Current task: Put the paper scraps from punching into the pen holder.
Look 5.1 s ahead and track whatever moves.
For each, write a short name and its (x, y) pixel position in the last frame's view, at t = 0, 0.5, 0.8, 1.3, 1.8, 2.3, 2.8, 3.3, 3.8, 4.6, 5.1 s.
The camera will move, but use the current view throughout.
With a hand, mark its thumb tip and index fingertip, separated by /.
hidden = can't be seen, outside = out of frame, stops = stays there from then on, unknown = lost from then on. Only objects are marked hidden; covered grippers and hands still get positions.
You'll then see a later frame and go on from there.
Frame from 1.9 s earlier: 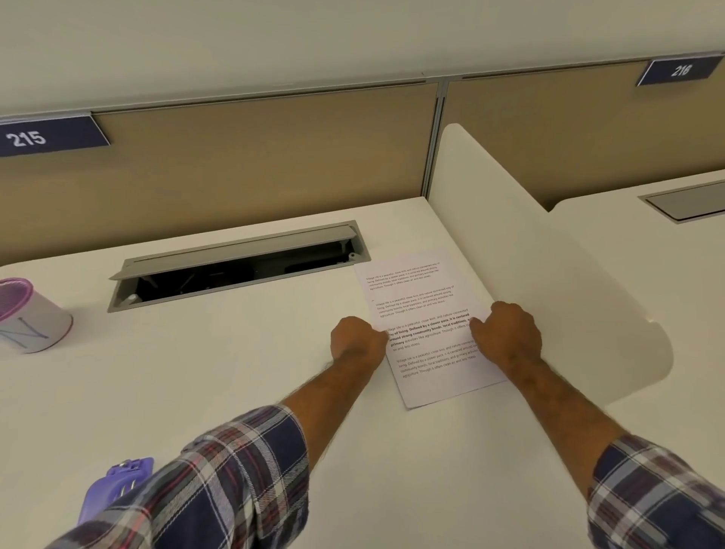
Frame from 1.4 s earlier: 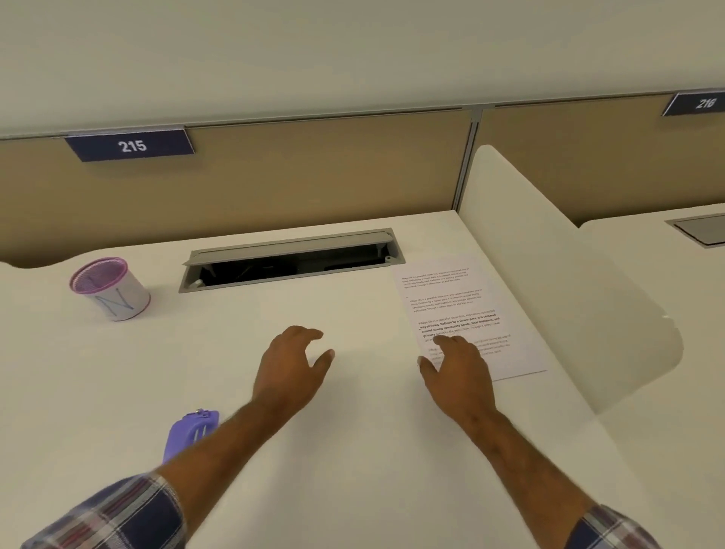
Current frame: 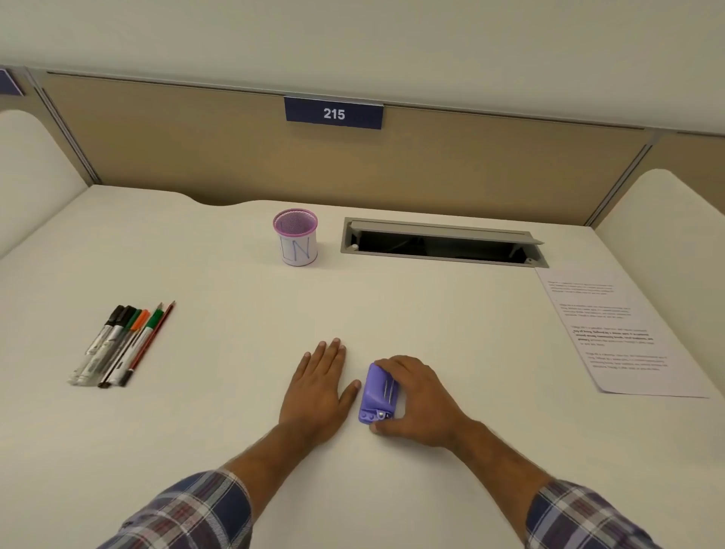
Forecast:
purple hole punch: (378, 394) (389, 360) (404, 308) (395, 257) (391, 256) (390, 262) stops
left hand: (353, 377)/(338, 339) (342, 327)/(328, 298) (356, 311)/(342, 281) stops
right hand: (370, 421)/(375, 363) (375, 377)/(396, 338) (384, 315)/(409, 303) (375, 258)/(413, 254) (369, 259)/(412, 251) (400, 310)/(411, 301) (384, 367)/(384, 360) (392, 357)/(387, 362) (390, 285)/(387, 289) (309, 204)/(302, 212) (301, 209)/(300, 213)

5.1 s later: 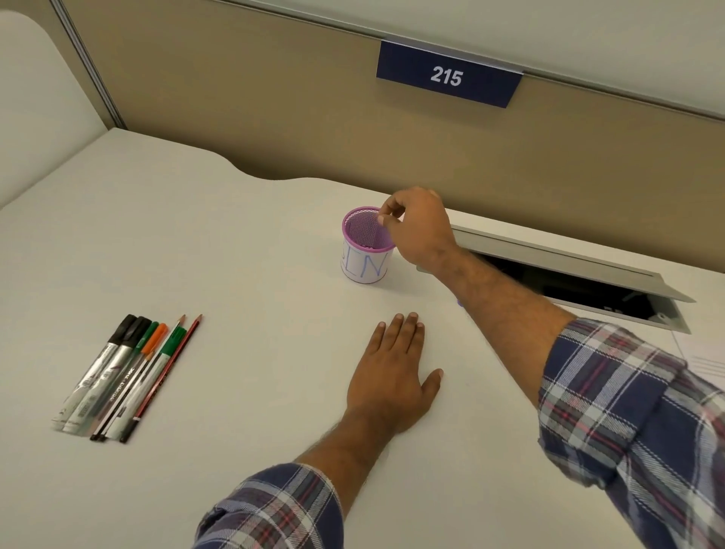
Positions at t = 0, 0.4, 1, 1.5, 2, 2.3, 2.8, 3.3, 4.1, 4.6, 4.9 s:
right hand: (385, 213)/(382, 218) (466, 270)/(459, 271) (473, 380)/(473, 378) (480, 381)/(474, 386) (476, 374)/(476, 376) (497, 367)/(489, 375) (442, 247)/(436, 260) (382, 226)/(375, 231) (476, 346)/(465, 340) (475, 379)/(465, 371) (471, 376)/(460, 368)

